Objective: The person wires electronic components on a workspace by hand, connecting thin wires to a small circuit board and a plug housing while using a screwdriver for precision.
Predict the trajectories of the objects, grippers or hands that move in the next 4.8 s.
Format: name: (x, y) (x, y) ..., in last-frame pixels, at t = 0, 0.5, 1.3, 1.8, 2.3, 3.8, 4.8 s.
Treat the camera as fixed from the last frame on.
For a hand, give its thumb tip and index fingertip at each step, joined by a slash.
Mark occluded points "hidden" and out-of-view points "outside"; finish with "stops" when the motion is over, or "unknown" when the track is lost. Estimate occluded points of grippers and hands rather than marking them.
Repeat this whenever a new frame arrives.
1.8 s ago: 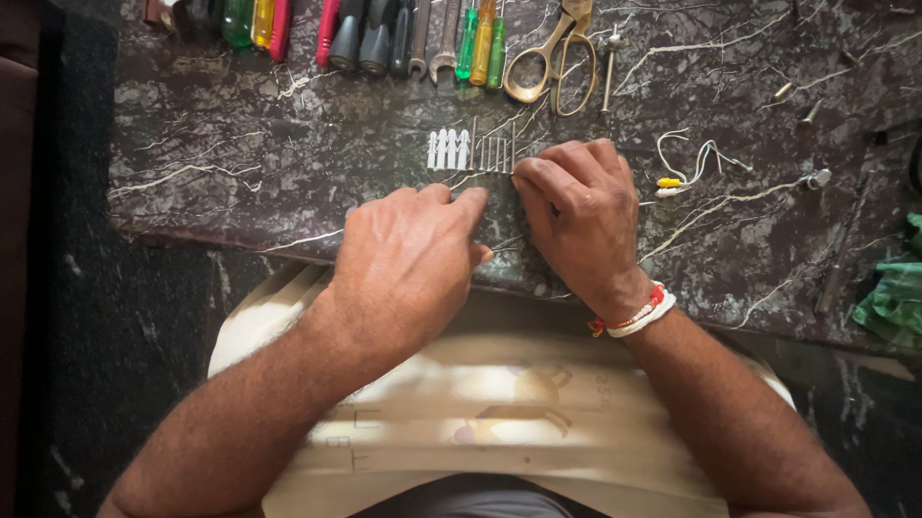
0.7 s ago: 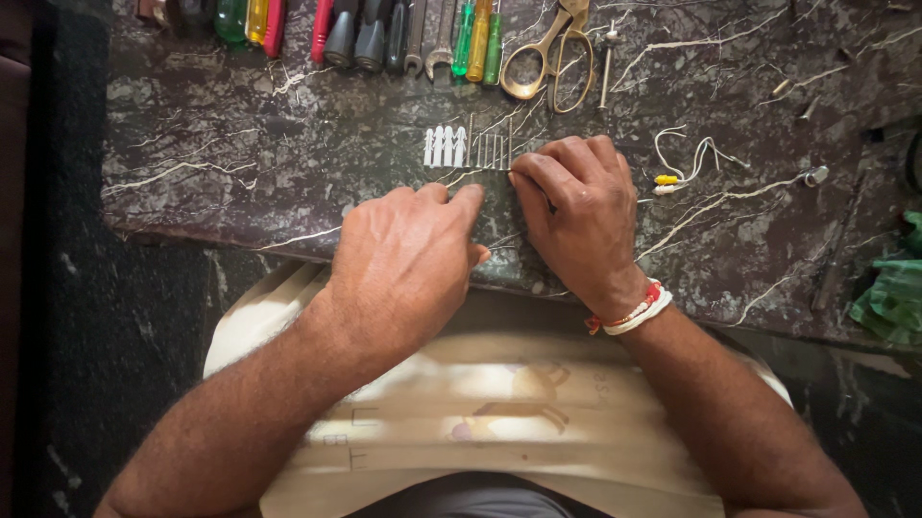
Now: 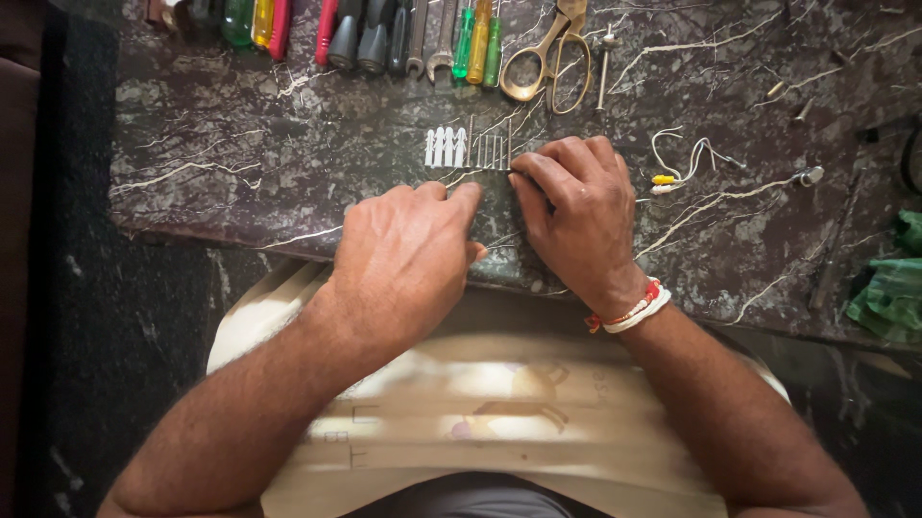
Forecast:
left hand: (482, 253)/(461, 216) (483, 254)/(460, 217) (494, 266)/(472, 233) (491, 267)/(472, 233) (496, 262)/(483, 236) (510, 273)/(503, 245) (521, 283)/(513, 250)
right hand: (513, 179)/(517, 171) (514, 180)/(518, 170) (507, 179)/(511, 166) (508, 178)/(512, 165) (574, 168)/(582, 141) (842, 127)/(885, 86) (849, 48)/(858, 12)

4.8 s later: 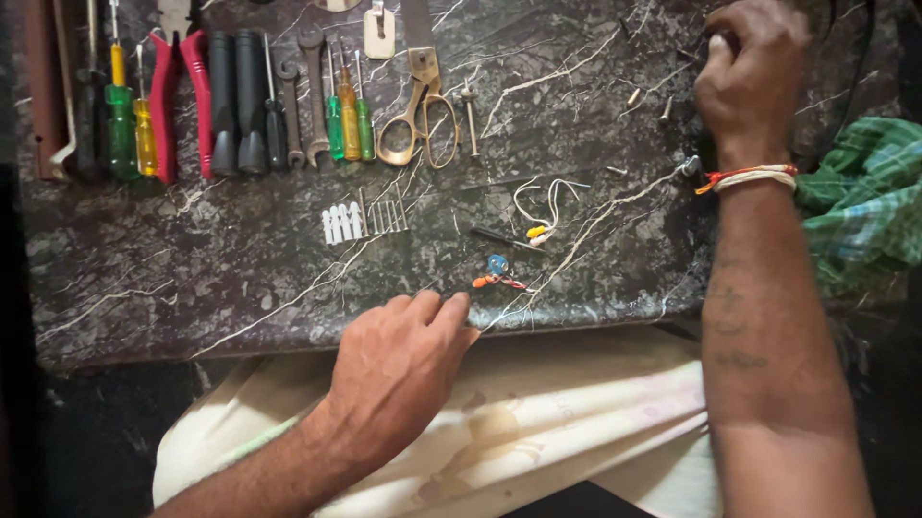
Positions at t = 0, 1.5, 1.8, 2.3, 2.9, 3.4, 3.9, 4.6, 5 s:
small thin screw: hidden hidden hidden hidden (684, 60) (615, 109) (449, 279) (421, 241) (416, 237)
left hand: (473, 339)/(458, 310) (472, 338)/(457, 312) (456, 319)/(441, 296) (444, 285)/(438, 273) (469, 312)/(461, 302) (452, 290)/(451, 267) (444, 285)/(461, 278) (321, 230)/(320, 224) (350, 248)/(339, 235)
right hand: (719, 46)/(715, 16) (741, 62)/(734, 51) (743, 74)/(727, 54) (766, 77)/(759, 56) (722, 85)/(698, 63) (676, 134)/(635, 115) (459, 290)/(449, 275) (424, 239)/(427, 235) (419, 238)/(423, 231)

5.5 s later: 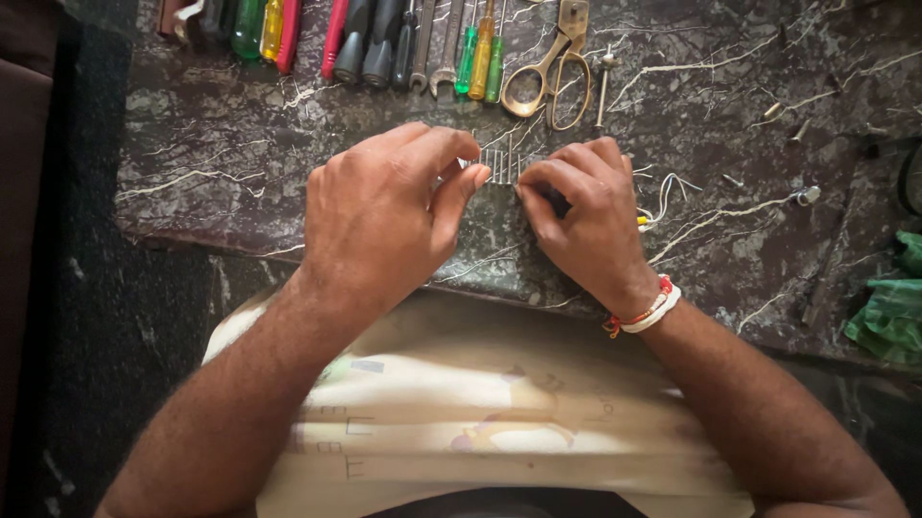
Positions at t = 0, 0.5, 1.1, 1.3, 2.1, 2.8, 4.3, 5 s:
small thin screw: (517, 181) (515, 170) (515, 169) (515, 169) (513, 169) (515, 169) (517, 171) (534, 159)
left hand: (482, 171)/(469, 155) (483, 179)/(471, 159) (487, 192)/(482, 171) (485, 192)/(479, 172) (486, 197)/(480, 171) (487, 196)/(477, 172) (490, 202)/(479, 175) (537, 254)/(530, 232)
right hand: (523, 190)/(526, 184) (519, 189)/(524, 181) (520, 187)/(523, 178) (519, 187)/(523, 178) (517, 186)/(522, 178) (520, 188)/(525, 182) (518, 191)/(526, 184) (648, 225)/(644, 213)

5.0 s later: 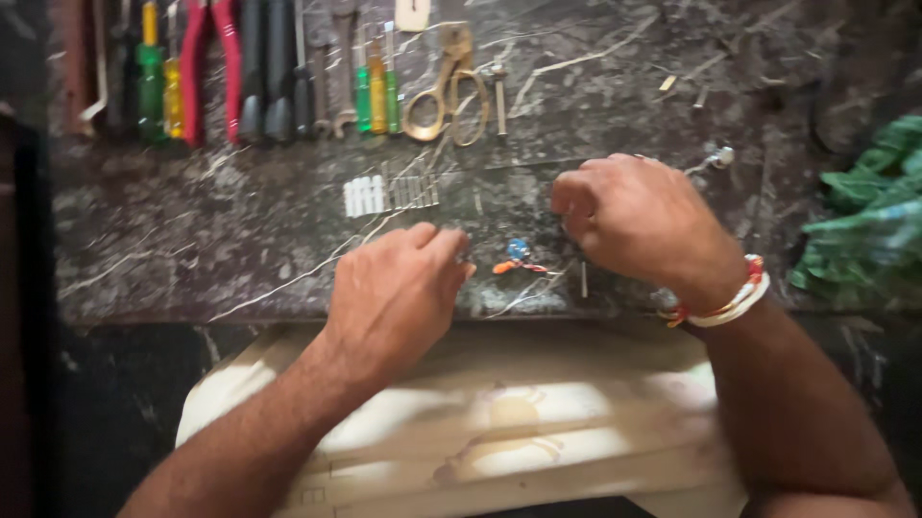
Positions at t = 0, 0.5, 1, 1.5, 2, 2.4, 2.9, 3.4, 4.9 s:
short dark metal bolt: (757, 85) (757, 85) (745, 91) (728, 100) (504, 245) (501, 246) (502, 255) (510, 246) (519, 237)
left hand: (469, 271)/(458, 251) (550, 342)/(542, 308) (541, 346)/(526, 316) (540, 317)/(534, 276) (511, 264)/(506, 235) (506, 259)/(497, 237) (492, 224)/(494, 280) (497, 229)/(484, 258) (499, 238)/(483, 235)
right hand: (573, 220)/(568, 209) (813, 112)/(803, 79) (754, 115)/(770, 93) (746, 118)/(749, 98) (530, 239)/(534, 215) (523, 249)/(524, 227) (519, 249)/(522, 239) (526, 243)/(510, 232) (521, 245)/(519, 221)

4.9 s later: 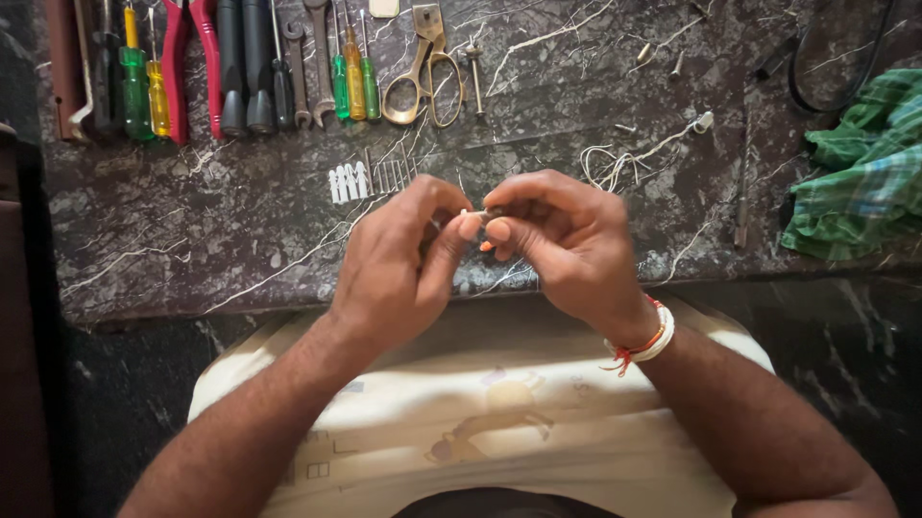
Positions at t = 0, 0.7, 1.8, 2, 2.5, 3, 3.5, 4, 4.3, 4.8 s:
right hand: (497, 226)/(493, 201) (486, 229)/(484, 212) (500, 214)/(489, 191) (493, 218)/(487, 192) (489, 218)/(484, 194) (486, 214)/(490, 207) (488, 213)/(492, 193) (481, 229)/(486, 196) (478, 230)/(483, 197) (487, 219)/(483, 198)

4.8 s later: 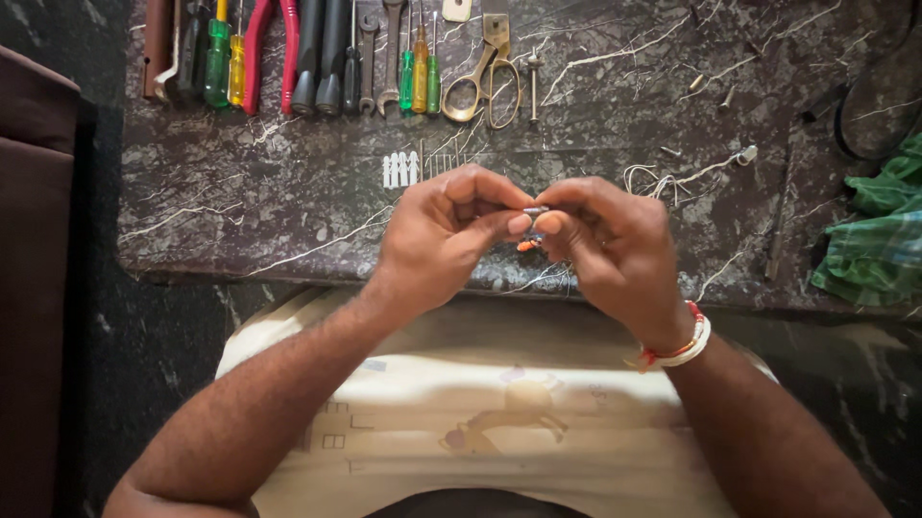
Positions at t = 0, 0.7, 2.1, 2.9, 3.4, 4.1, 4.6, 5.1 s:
short dark metal bolt: (534, 210) (531, 210) (362, 161) (363, 159) (366, 160) (363, 161) (371, 161) (383, 168)
left hand: (521, 220)/(523, 207) (524, 226)/(523, 195) (353, 161)/(357, 137) (365, 175)/(360, 141) (368, 181)/(363, 144) (370, 180)/(362, 142) (370, 189)/(364, 134) (398, 213)/(388, 144)
right hand: (540, 220)/(540, 198) (546, 216)/(545, 197) (515, 234)/(505, 222) (510, 239)/(505, 222) (514, 241)/(508, 225) (513, 241)/(508, 225) (583, 186)/(580, 172) (744, 116)/(745, 106)

